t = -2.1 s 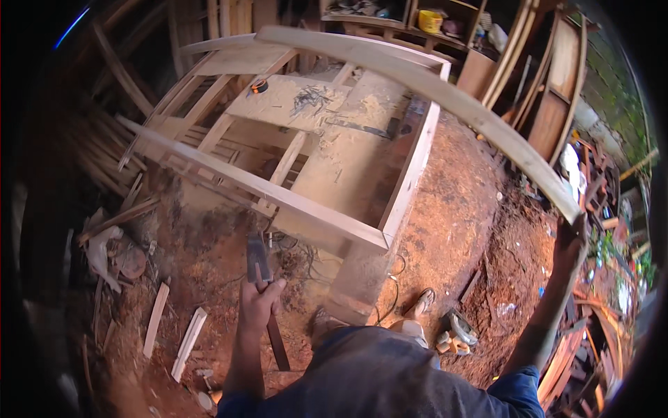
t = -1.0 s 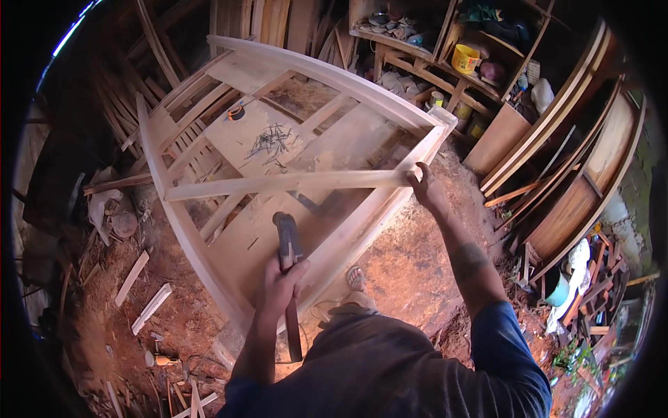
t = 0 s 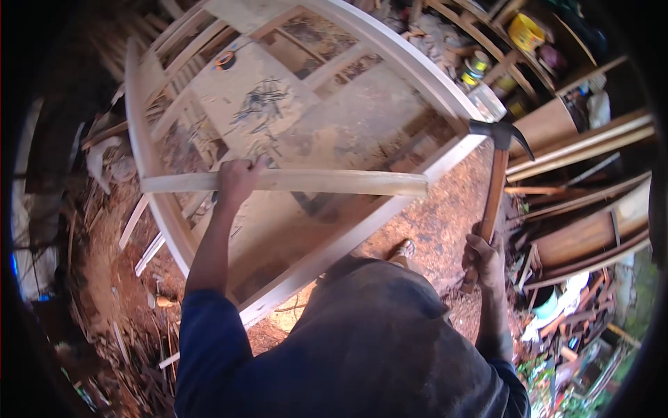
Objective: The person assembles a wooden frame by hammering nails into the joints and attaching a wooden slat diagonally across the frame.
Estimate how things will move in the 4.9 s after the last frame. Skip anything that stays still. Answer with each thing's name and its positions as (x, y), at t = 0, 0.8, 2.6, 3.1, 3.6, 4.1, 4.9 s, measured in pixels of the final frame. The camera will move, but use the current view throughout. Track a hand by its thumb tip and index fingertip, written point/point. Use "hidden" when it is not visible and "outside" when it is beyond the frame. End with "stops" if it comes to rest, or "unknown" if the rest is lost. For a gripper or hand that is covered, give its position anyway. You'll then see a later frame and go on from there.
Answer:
claw hammer with wooden handle: (493, 199) (480, 273) (484, 245) (480, 248) (520, 232) (525, 213) (535, 213)
long pale wooden slat: (287, 180) (286, 197) (295, 171) stops
left hand: (266, 158)/(250, 172) (278, 111)/(270, 109) (415, 169)/(411, 174) (413, 177)/(410, 173) (427, 174)/(426, 168) (425, 175)/(424, 166) (398, 135)/(403, 148)
right hand: (470, 235)/(474, 236) (467, 278)/(469, 281) (482, 256)/(480, 259) (476, 265)/(476, 265) (504, 259)/(511, 258) (515, 244)/(522, 245) (530, 242)/(533, 241)

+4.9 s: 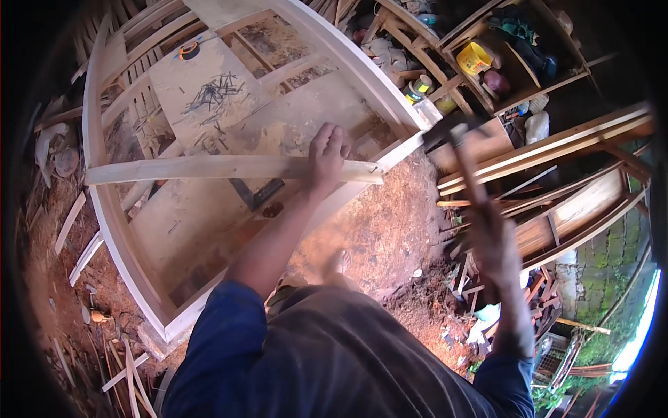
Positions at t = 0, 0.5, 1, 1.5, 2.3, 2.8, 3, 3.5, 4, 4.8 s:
claw hammer with wooden handle: (475, 188) (502, 192) (508, 170) (437, 181) (341, 156) (216, 115) (156, 133) (101, 137) (62, 143) (257, 105)
long pale wooden slat: (235, 166) (227, 168) (221, 159) (213, 159) (213, 159) (211, 156) (208, 159) (204, 162) (202, 164) (211, 177)
left hand: (340, 128)/(344, 140) (331, 128)/(336, 139) (318, 123)/(322, 130) (291, 278)/(293, 269) (76, 188)/(74, 190) (85, 176)/(85, 175) (87, 179)/(88, 177) (88, 182)/(87, 178) (90, 185)/(88, 180) (50, 310)/(59, 316)
right hand: (474, 214)/(476, 215) (496, 214)/(496, 226) (509, 195)/(508, 201) (444, 204)/(452, 200) (354, 169)/(367, 163) (225, 132)/(241, 131) (167, 146)/(181, 140) (108, 148)/(119, 140) (72, 166)/(81, 151) (257, 118)/(265, 135)

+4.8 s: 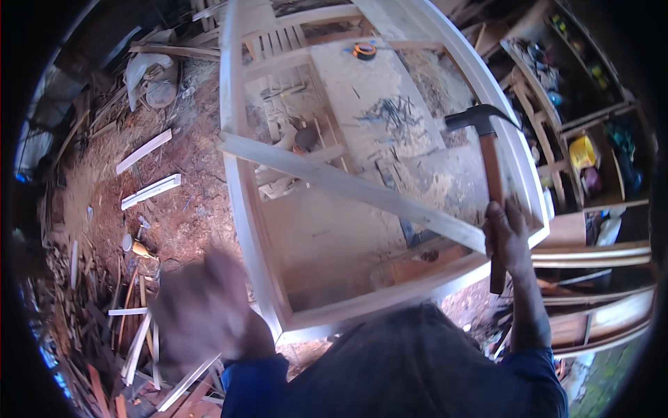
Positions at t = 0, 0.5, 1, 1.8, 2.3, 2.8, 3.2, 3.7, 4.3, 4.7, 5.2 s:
claw hammer with wooden handle: (493, 188) (537, 220) (554, 223) (545, 210) (496, 208) (483, 211) (451, 200) (417, 199) (420, 196) (405, 201) (288, 146)
long pale wooden slat: (355, 188) (355, 188) (355, 188) (355, 188) (355, 188) (355, 188) (355, 188) (355, 188) (355, 188) (355, 188) (346, 162)
dark metal try square: (412, 236) (412, 236) (413, 241) (376, 250) (288, 266) (281, 281) (280, 286) (283, 296) (278, 289) (277, 288) (295, 319)
right hand: (492, 202)/(488, 215) (537, 232)/(527, 240) (553, 233)/(547, 241) (545, 217)/(538, 224) (497, 216)/(492, 228) (484, 218)/(477, 228) (452, 212)/(449, 220) (418, 209)/(416, 217) (416, 211)/(418, 221) (403, 218)/(406, 221) (302, 173)/(314, 178)

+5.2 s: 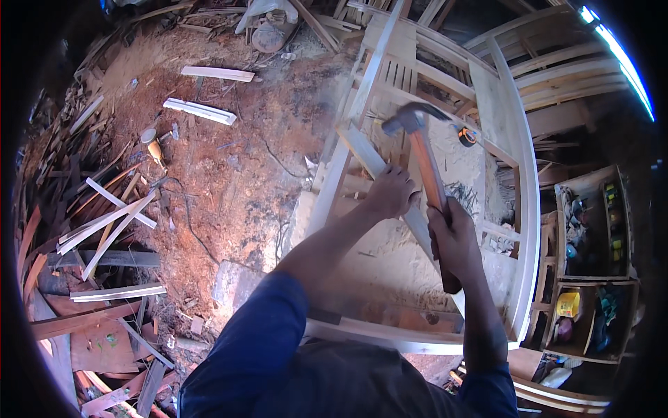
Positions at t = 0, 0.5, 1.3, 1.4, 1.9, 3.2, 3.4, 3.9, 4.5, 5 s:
claw hammer with wooden handle: (430, 183) (423, 119) (540, 104) (546, 122) (515, 229) (475, 252) (471, 253) (439, 222) (399, 162) (395, 168)
long pale wooden slat: (410, 212) (408, 211) (408, 216) (400, 212) (399, 228) stops
dark metal try square: (322, 316) (322, 316) (322, 316) (322, 316) (309, 281) (306, 291) (307, 290) (311, 284) (309, 286) (304, 286)
left hand: (414, 193)/(406, 190) (414, 194)/(405, 198) (404, 196)/(392, 197) (406, 193)/(397, 190) (337, 319)/(333, 315) (337, 315)/(332, 313) (334, 316)/(331, 313) (348, 310)/(342, 304) (344, 320)/(338, 319) (340, 323)/(332, 325)
right hand: (429, 208)/(430, 216) (411, 146)/(418, 153) (544, 84)/(518, 88) (606, 96)/(571, 83) (504, 239)/(486, 251) (460, 263)/(453, 269) (456, 263)/(449, 269) (441, 242)/(440, 249) (403, 168)/(408, 170) (400, 190)/(409, 189)

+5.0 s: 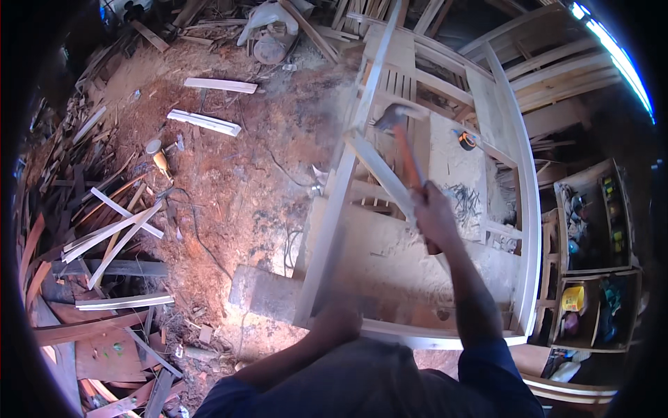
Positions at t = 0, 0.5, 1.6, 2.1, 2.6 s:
claw hammer with wooden handle: (412, 172) (398, 167) (467, 242) stops
long pale wooden slat: (409, 207) (409, 207) (495, 302) (430, 318) outside
dark metal try square: (329, 282) (339, 291) (452, 344) hidden hidden
large pale wooden frame: (430, 193) (430, 193) (456, 222) (442, 276) (423, 286)
left hand: (359, 321)/(351, 323) (355, 313)/(347, 313) (421, 331)/(408, 338) (414, 403)/(410, 399) outside
right hand: (417, 192)/(425, 191) (408, 195)/(417, 189) (474, 318)/(472, 313) (473, 353)/(471, 353) (370, 372)/(373, 362)

